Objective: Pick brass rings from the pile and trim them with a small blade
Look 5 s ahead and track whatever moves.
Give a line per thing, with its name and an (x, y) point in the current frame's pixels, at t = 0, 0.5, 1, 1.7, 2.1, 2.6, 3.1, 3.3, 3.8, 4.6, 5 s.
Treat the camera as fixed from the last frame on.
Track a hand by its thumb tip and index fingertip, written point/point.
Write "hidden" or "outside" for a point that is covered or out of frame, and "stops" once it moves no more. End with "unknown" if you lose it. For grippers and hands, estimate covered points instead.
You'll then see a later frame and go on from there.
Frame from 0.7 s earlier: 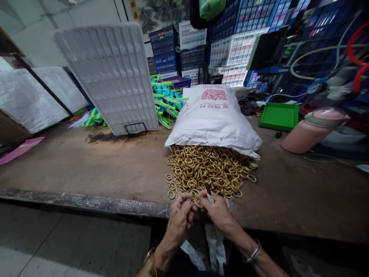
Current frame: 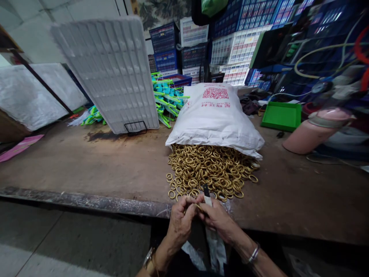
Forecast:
small blade with white handle: (208, 198) (204, 200) (210, 198) (202, 198) (195, 187) (195, 185) (200, 200) (202, 200) (201, 198) (206, 194) (203, 197)
bunch of brass rings: hidden hidden hidden hidden (182, 226) (179, 221) (185, 218) hidden hidden hidden hidden
brass ring: (197, 206) (195, 202) (198, 203) (197, 212) (185, 210) hidden hidden hidden hidden hidden hidden
left hand: (196, 203)/(199, 204) (198, 203)/(198, 211) (194, 200)/(196, 210) (195, 212)/(197, 219) (184, 205)/(189, 212) (181, 202)/(184, 211) (187, 198)/(189, 197) (190, 196)/(191, 204) (190, 191)/(191, 201) (189, 189)/(189, 194) (192, 191)/(192, 196)
right hand: (196, 202)/(198, 203) (196, 198)/(197, 205) (201, 196)/(202, 205) (209, 205)/(202, 201) (197, 190)/(194, 181) (199, 189)/(195, 186) (199, 199)/(193, 197) (200, 199)/(195, 198) (196, 196)/(191, 192) (197, 191)/(194, 192) (196, 196)/(194, 199)

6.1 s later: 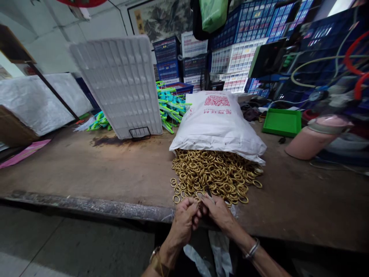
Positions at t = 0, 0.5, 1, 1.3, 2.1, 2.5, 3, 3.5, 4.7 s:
small blade with white handle: (209, 193) (202, 206) (198, 206) (201, 196) (211, 199) (205, 199) (207, 201) (205, 204) (202, 201)
brass ring: (199, 203) (193, 204) (189, 205) (190, 206) hidden hidden hidden hidden hidden
left hand: (198, 202)/(199, 207) (197, 200)/(195, 206) (193, 204)/(193, 209) (193, 204)/(192, 211) (190, 203)/(191, 207) (185, 198)/(191, 211) (192, 205)/(187, 209) (194, 204)/(193, 210) (192, 205)/(191, 207)
right hand: (202, 195)/(206, 208) (211, 213)/(198, 198) (208, 210)/(199, 200) (212, 200)/(205, 198) (204, 196)/(203, 202) (193, 204)/(195, 212) (197, 200)/(195, 203) (196, 202)/(195, 207) (194, 201)/(195, 207)

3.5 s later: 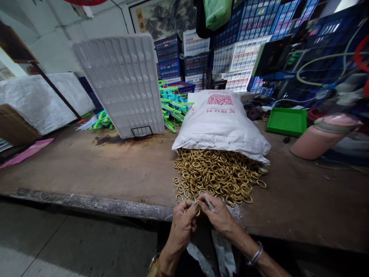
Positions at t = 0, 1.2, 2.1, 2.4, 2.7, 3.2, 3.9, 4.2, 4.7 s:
small blade with white handle: (209, 203) (206, 200) (208, 199) (206, 208) (203, 209) (201, 211) (201, 206) stops
brass ring: (197, 209) (195, 210) (195, 211) (195, 210) (195, 211) (193, 212) (194, 215) (195, 218) (197, 225)
left hand: (198, 203)/(197, 210) (196, 204)/(195, 206) (194, 206)/(194, 209) (193, 205)/(193, 208) (194, 205)/(194, 208) (193, 205)/(193, 208) (195, 209)/(194, 213) (195, 211)/(195, 214) (197, 219)/(196, 220)
right hand: (199, 202)/(198, 206) (198, 200)/(198, 206) (200, 200)/(197, 205) (205, 212)/(198, 212) (207, 216)/(197, 212) stops

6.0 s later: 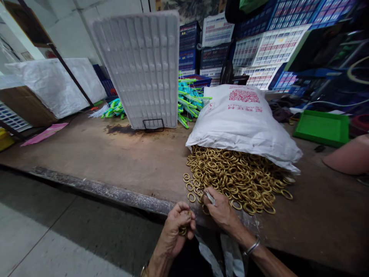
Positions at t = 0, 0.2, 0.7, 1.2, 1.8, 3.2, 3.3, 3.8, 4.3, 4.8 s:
small blade with white handle: (210, 198) (217, 202) (217, 211) (226, 224) (231, 234) (210, 208) (207, 207) (212, 207) (227, 218) (226, 214)
bunch of brass rings: (183, 229) (189, 225) hidden hidden hidden (207, 260) (204, 253) (201, 236) hidden hidden
brass ring: (205, 209) (207, 208) (210, 224) (215, 238) (220, 246) (213, 241) hidden hidden hidden hidden
left hand: (191, 213)/(188, 208) (195, 209)/(193, 210) (211, 222)/(212, 219) (214, 237)/(215, 243) (224, 251)/(225, 261) (210, 232)/(213, 242) (206, 228)/(209, 235) (205, 215)/(202, 220) (214, 217)/(214, 226) (214, 217)/(213, 226)
right hand: (205, 197)/(205, 200) (206, 200)/(206, 206) (211, 223)/(215, 231) (213, 234)/(212, 236) (218, 237)/(224, 254) (216, 213)/(213, 209) (213, 212)/(210, 206) (220, 215)/(213, 209) (218, 213)/(217, 220) (216, 213)/(217, 223)

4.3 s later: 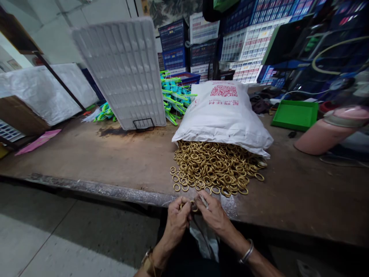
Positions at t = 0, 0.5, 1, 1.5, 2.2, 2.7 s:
small blade with white handle: (204, 201) (203, 197) (204, 202) (195, 208) (207, 230) (201, 227)
bunch of brass rings: hidden hidden hidden hidden (169, 228) (171, 237)
left hand: (191, 201)/(192, 209) (191, 201)/(192, 209) (189, 202)/(190, 208) (189, 203)/(189, 210) (172, 211)/(173, 218) (176, 221)/(176, 225)
right hand: (196, 198)/(196, 203) (194, 198)/(196, 207) (197, 199)/(198, 207) (204, 214)/(196, 211) (208, 234)/(202, 230) (203, 231)/(206, 232)

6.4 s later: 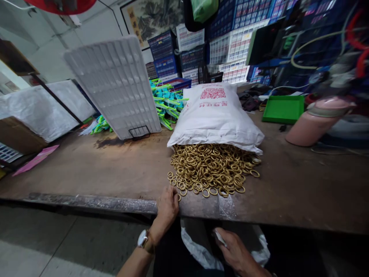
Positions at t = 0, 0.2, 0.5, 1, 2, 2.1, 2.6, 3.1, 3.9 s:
small blade with white handle: (220, 238) (216, 237) (212, 232) (210, 232) (205, 200) (206, 201) (212, 204) (207, 215) (206, 194)
brass ring: (178, 197) (178, 197) (178, 197) (174, 196) (194, 205) (195, 207) (201, 211) (197, 209) (195, 215)
left hand: (175, 195)/(177, 195) (174, 195)/(177, 195) (172, 195)/(176, 190) (170, 193)/(174, 192) (195, 209)/(196, 208) (197, 210)/(198, 210) (200, 210)/(203, 220) (200, 212)/(201, 219) (196, 210)/(199, 216)
right hand: (219, 241)/(215, 242) (217, 241)/(210, 239) (212, 236)/(205, 234) (201, 228)/(198, 232) (196, 200)/(197, 209) (198, 201)/(198, 211) (204, 203)/(205, 217) (215, 223)/(205, 221) (211, 196)/(209, 191)

